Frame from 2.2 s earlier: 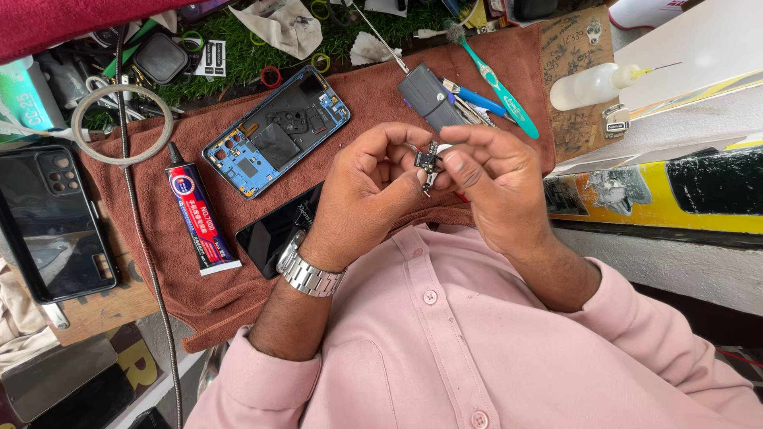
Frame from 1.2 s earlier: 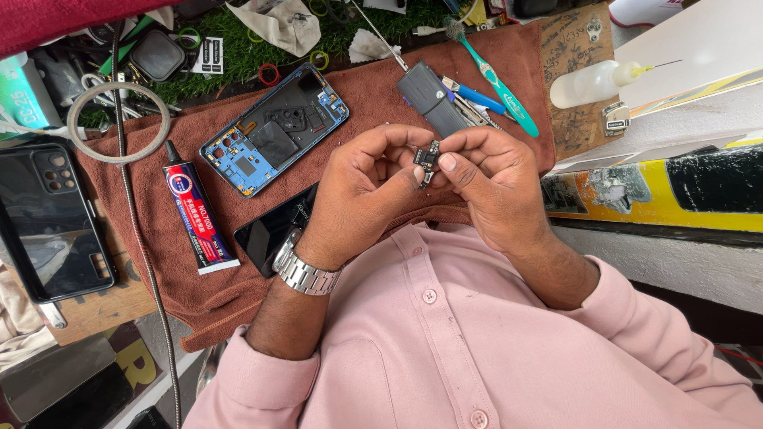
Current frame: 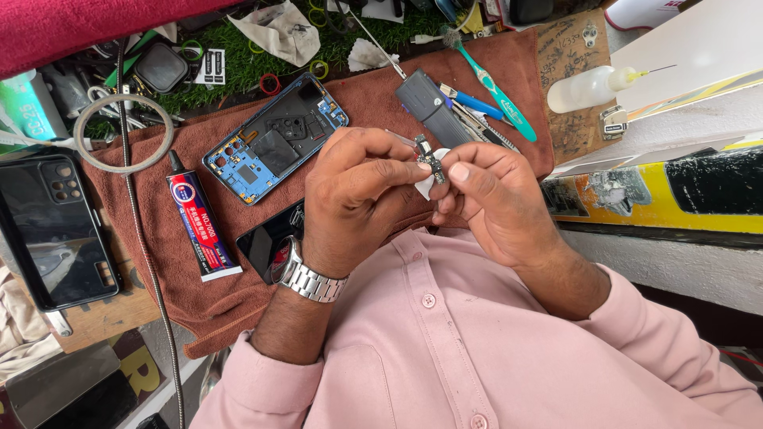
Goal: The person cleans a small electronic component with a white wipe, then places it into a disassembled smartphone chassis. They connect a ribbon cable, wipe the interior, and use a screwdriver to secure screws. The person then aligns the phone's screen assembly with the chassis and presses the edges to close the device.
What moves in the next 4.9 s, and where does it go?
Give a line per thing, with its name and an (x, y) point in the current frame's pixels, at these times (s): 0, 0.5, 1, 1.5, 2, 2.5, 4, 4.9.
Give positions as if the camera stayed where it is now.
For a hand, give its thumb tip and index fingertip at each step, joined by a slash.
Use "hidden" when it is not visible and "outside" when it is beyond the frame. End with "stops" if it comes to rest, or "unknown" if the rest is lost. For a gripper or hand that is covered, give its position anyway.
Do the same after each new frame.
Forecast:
small black circuit board: (430, 160) (430, 159) (428, 159) (425, 165) (432, 164) (428, 158) (420, 148) (471, 135)
small white wipe: (429, 174) (438, 164) (440, 159) (436, 161) (429, 190) (426, 188) (418, 180) (444, 169)
black smartphone chassis with battery: (286, 235) (286, 235) (286, 235) (286, 235) (286, 235) (286, 235) (316, 225) (429, 213)
left hand: (421, 185)/(419, 170) (426, 178)/(401, 125) (426, 179)/(423, 139) (422, 181)/(423, 176) (427, 184)/(427, 181) (425, 179)/(422, 180) (342, 224)/(323, 179) (400, 265)/(429, 256)
right hand: (463, 167)/(444, 168) (452, 172)/(442, 173) (447, 173)/(438, 174) (445, 180)/(438, 168) (444, 179)/(438, 160) (445, 169)/(432, 164) (436, 160)/(430, 164) (484, 138)/(460, 141)

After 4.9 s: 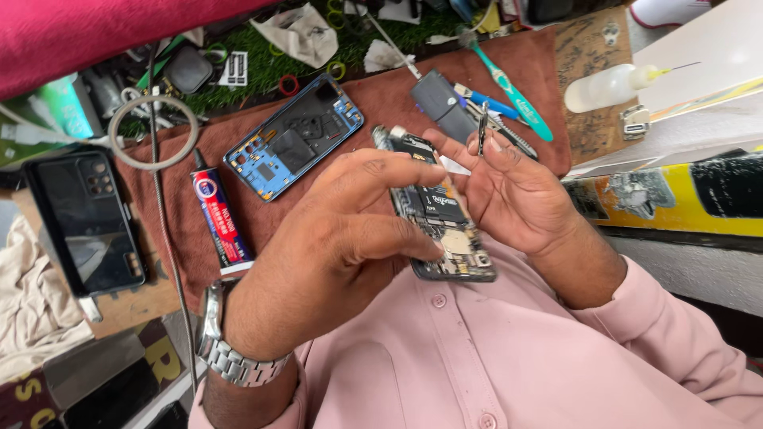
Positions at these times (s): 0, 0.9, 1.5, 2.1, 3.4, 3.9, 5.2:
small black circuit board: (482, 131) (537, 157) (484, 148) (475, 157) (413, 169) hidden (430, 171)
black smartphone chassis with battery: (434, 205) (463, 220) (452, 219) (452, 222) (339, 163) (368, 148) (374, 160)
left hand: (407, 257)/(435, 248) (449, 208)/(453, 111) (444, 205)/(453, 121) (449, 212)/(455, 124) (345, 146)/(355, 129) (347, 127)/(307, 67) (363, 131)/(349, 99)
right hand: (495, 134)/(470, 138) (558, 177)/(547, 172) (513, 154)/(522, 140) (500, 153)/(507, 142) (432, 173)/(433, 146) (454, 163)/(457, 146) (453, 174)/(452, 167)

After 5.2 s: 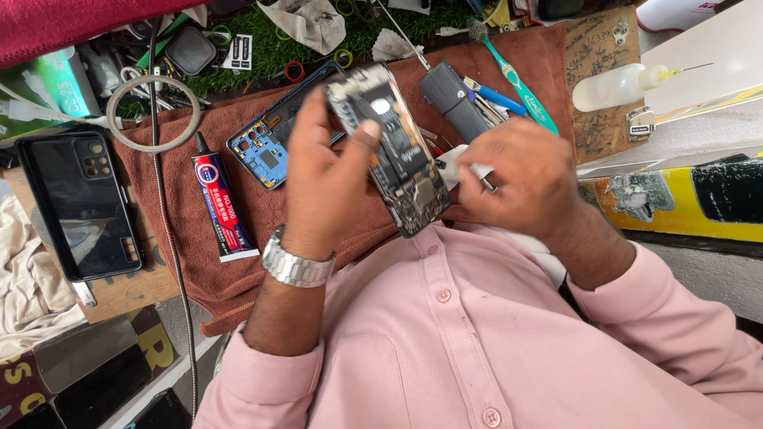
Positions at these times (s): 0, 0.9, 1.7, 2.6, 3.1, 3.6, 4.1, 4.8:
small black circuit board: (441, 164) hidden (477, 138) (464, 148) (461, 149) (462, 157) (458, 159) (441, 154)
small white wipe: (458, 164) hidden hidden (477, 147) (474, 148) (478, 149) (470, 148) (463, 147)
black smartphone chassis with battery: (389, 150) (411, 188) (435, 209) (431, 210) (431, 211) (428, 216) (422, 218) (413, 218)
left hand: (376, 122)/(362, 88) (394, 165)/(382, 67) (429, 188)/(433, 114) (435, 186)/(438, 118) (433, 188)/(431, 123) (426, 165)/(422, 130) (428, 142)/(426, 137) (402, 138)/(430, 129)
right hand: (463, 168)/(463, 161) (445, 178)/(455, 170) (502, 149)/(512, 134) (480, 159)/(493, 142) (482, 162)/(490, 145) (479, 169)/(501, 155) (485, 174)/(497, 152) (463, 168)/(471, 153)

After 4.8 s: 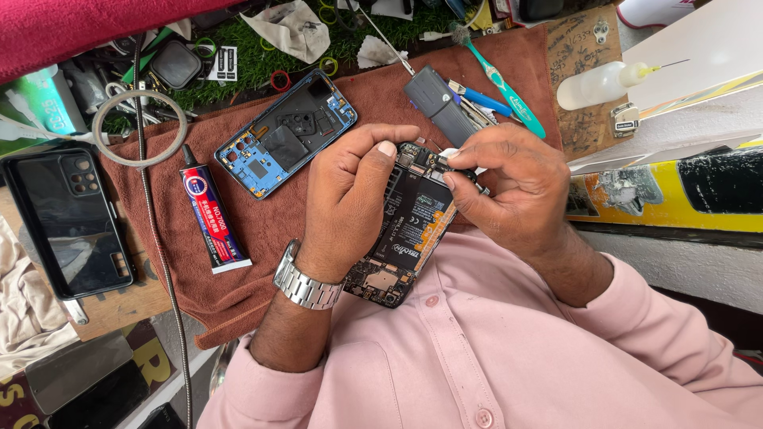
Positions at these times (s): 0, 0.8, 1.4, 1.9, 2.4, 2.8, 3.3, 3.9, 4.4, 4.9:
small black circuit board: (428, 160) (424, 158) (428, 164) (432, 165) (432, 160) (436, 158) (443, 161) (446, 165) (439, 162) (427, 162)
black smartphone chassis with battery: (402, 224) (401, 222) (402, 226) (409, 228) (412, 227) (414, 229) (421, 232) (423, 235) (413, 225) (406, 226)
left hand: (388, 145)/(416, 135) (387, 145)/(415, 133) (415, 156)/(416, 142) (425, 162)/(428, 149) (422, 162)/(415, 155) (427, 165)/(421, 162) (437, 173)/(425, 172) (439, 178)/(427, 174) (414, 158)/(409, 156) (421, 173)/(417, 160)
right hand: (450, 173)/(457, 158) (444, 176)/(451, 162) (447, 181)/(451, 155) (450, 168)/(434, 161) (445, 165)/(430, 158) (448, 165)/(439, 163) (453, 164)/(452, 166) (457, 168)/(453, 172) (459, 164)/(432, 157) (441, 172)/(433, 159)

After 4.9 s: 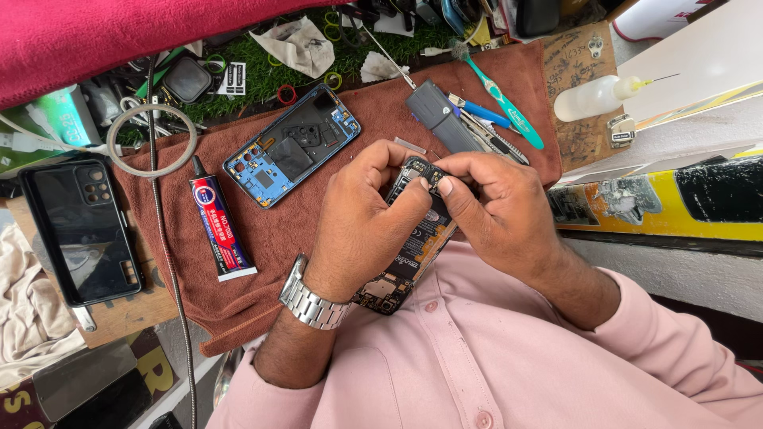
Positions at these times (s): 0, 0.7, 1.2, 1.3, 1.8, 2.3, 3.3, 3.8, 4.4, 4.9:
small black circuit board: (428, 173) (428, 178) (426, 172) (426, 171) (418, 169) (412, 166) (431, 172) stops
left hand: (422, 183)/(418, 170) (418, 187)/(410, 185) (396, 179)/(417, 175) (396, 179)/(415, 173) (395, 179)/(409, 173) (411, 184)/(413, 171) (427, 186)/(427, 175) (422, 196)/(425, 173) (415, 214)/(429, 172) (423, 187)/(431, 177)
right hand: (442, 182)/(434, 170) (445, 190)/(433, 168) (444, 188)/(444, 173) (442, 189)/(443, 178) (443, 191)/(434, 177) (426, 177)/(427, 167) (450, 182)/(437, 167) (451, 183)/(440, 167) stops

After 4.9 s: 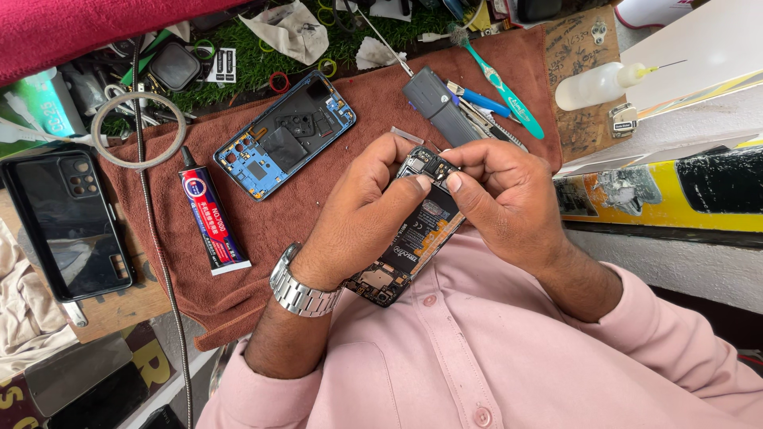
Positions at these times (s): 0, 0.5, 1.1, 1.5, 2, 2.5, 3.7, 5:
left hand: (423, 180)/(430, 170) (424, 174)/(430, 170) (411, 167)/(418, 172) (417, 175)/(423, 171) (421, 172)/(427, 168) (425, 179)/(423, 168) (440, 192)/(427, 173) (437, 197)/(438, 176)

